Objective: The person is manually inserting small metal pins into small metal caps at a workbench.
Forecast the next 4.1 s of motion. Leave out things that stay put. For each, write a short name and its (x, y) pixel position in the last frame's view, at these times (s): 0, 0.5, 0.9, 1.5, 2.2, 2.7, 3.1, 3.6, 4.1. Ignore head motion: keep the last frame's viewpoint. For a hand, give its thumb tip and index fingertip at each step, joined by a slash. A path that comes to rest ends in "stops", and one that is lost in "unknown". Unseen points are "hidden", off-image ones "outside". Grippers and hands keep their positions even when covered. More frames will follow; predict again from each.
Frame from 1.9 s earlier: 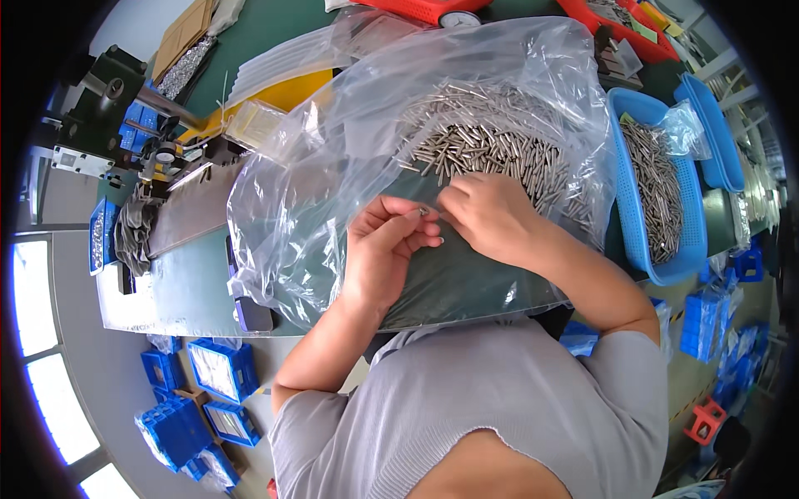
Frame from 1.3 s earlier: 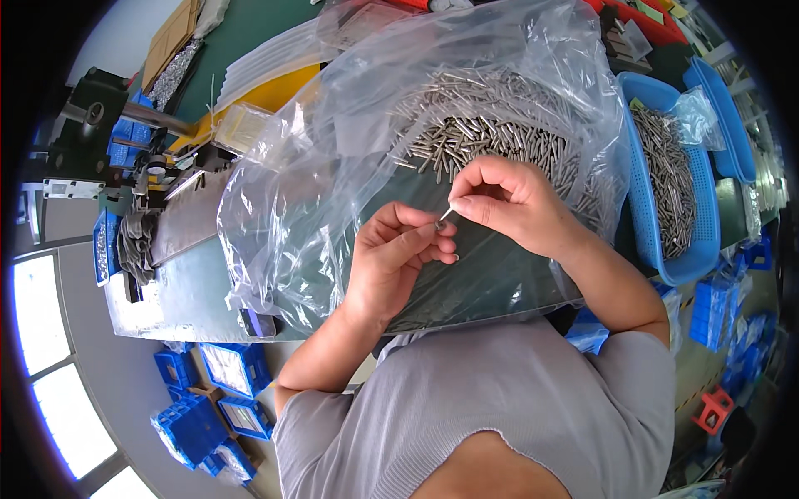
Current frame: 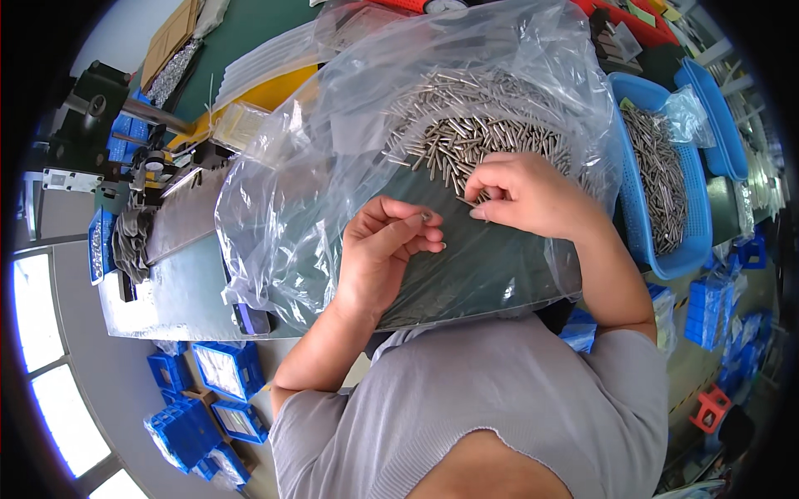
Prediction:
small metal pin: hidden hidden hidden hidden hidden (449, 198) (439, 208) (432, 215) (496, 170)
right hand: (483, 210)/(480, 198) (467, 204)/(467, 197) (460, 194)/(467, 190) (440, 218)/(447, 216) (449, 195)/(448, 185) (455, 188)/(458, 186) (449, 193)/(452, 194) (440, 209)/(444, 210) (496, 136)/(488, 157)

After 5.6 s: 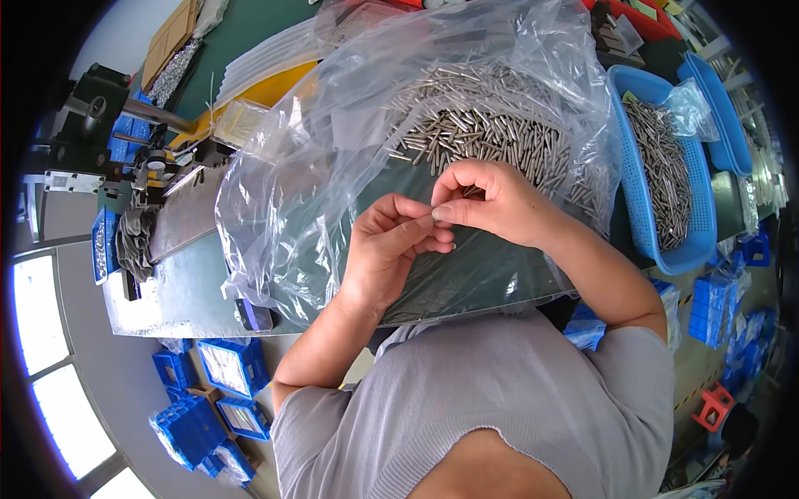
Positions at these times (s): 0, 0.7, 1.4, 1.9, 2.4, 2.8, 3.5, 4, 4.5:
small metal cap: (434, 221) (427, 212) (435, 218) (441, 224) (428, 217) (433, 215) (433, 209) (427, 208) (422, 204)
pile of metal pins: (482, 128) (482, 128) (482, 128) (482, 128) (482, 128) (482, 128) (476, 130) (472, 142) (470, 159)
left hand: (423, 215)/(427, 213) (413, 212)/(416, 209) (424, 215)/(428, 211) (430, 222)/(433, 218) (417, 215)/(422, 211) (418, 214)/(424, 212) (419, 210)/(424, 205) (411, 207)/(418, 203) (409, 204)/(416, 199)
right hand: (442, 212)/(445, 210) (482, 199)/(485, 188) (470, 207)/(474, 201) (453, 220)/(461, 215) (466, 210)/(470, 200) (670, 162)/(672, 153) (475, 136)/(485, 92) (450, 195)/(439, 152) (488, 204)/(481, 192)

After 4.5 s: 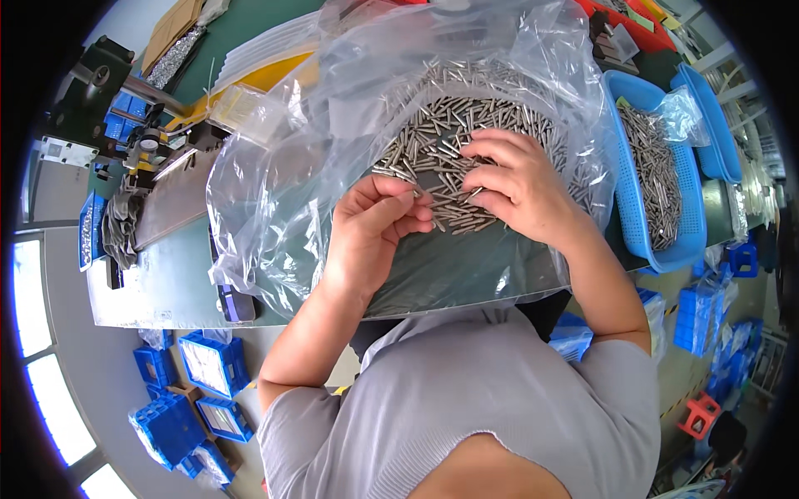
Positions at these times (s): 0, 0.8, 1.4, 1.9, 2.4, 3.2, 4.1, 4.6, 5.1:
small metal cap: (416, 193) (418, 197) (430, 208) (434, 213) (406, 194) (403, 189) (430, 202) (437, 215) (435, 207)
small metal pin: hidden hidden (442, 200) (438, 211) (476, 167) hidden hidden hidden hidden
left hand: (402, 193)/(409, 188) (404, 196)/(410, 192) (413, 203)/(420, 197) (419, 210)/(425, 203) (396, 197)/(401, 192) (388, 191)/(393, 186) (415, 200)/(417, 197) (427, 212)/(429, 206) (422, 206)/(424, 202)
right hand: (481, 198)/(475, 185) (464, 207)/(464, 196) (461, 192)/(453, 189) (450, 208)/(449, 202) (488, 156)/(479, 161) (453, 217)/(448, 206) (456, 193)/(449, 191) (440, 211)/(447, 202) (445, 201)/(441, 198)

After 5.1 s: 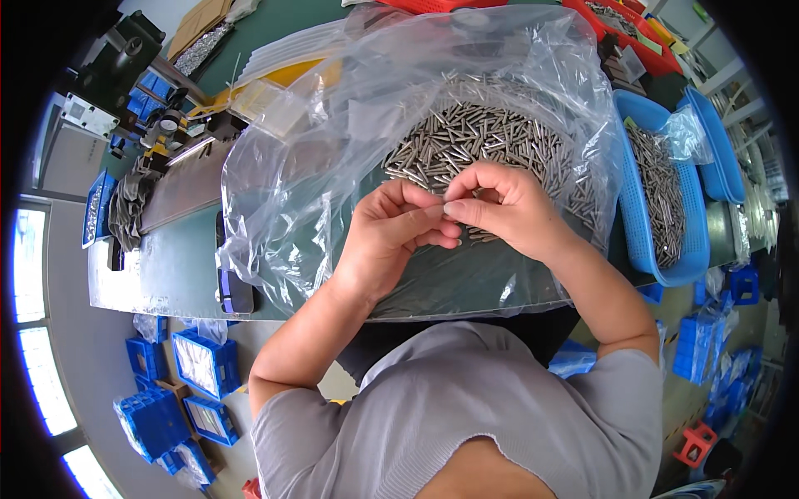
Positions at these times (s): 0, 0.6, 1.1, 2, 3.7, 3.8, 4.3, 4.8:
small metal cap: (444, 208) (421, 190) (422, 192) (443, 208) (442, 211) (441, 212) (412, 192) (418, 194)
left hand: (432, 206)/(434, 203) (405, 191)/(410, 186) (408, 192)/(413, 187) (429, 206)/(432, 201) (428, 209)/(430, 203) (429, 209)/(429, 204) (398, 192)/(402, 189) (403, 194)/(408, 191)
right hand: (455, 203)/(451, 201) (455, 223)/(459, 210) (453, 225)/(458, 215) (459, 195)/(455, 193) (455, 199)/(455, 199) (452, 206)/(450, 204) (464, 184)/(459, 186) (447, 214)/(456, 205)

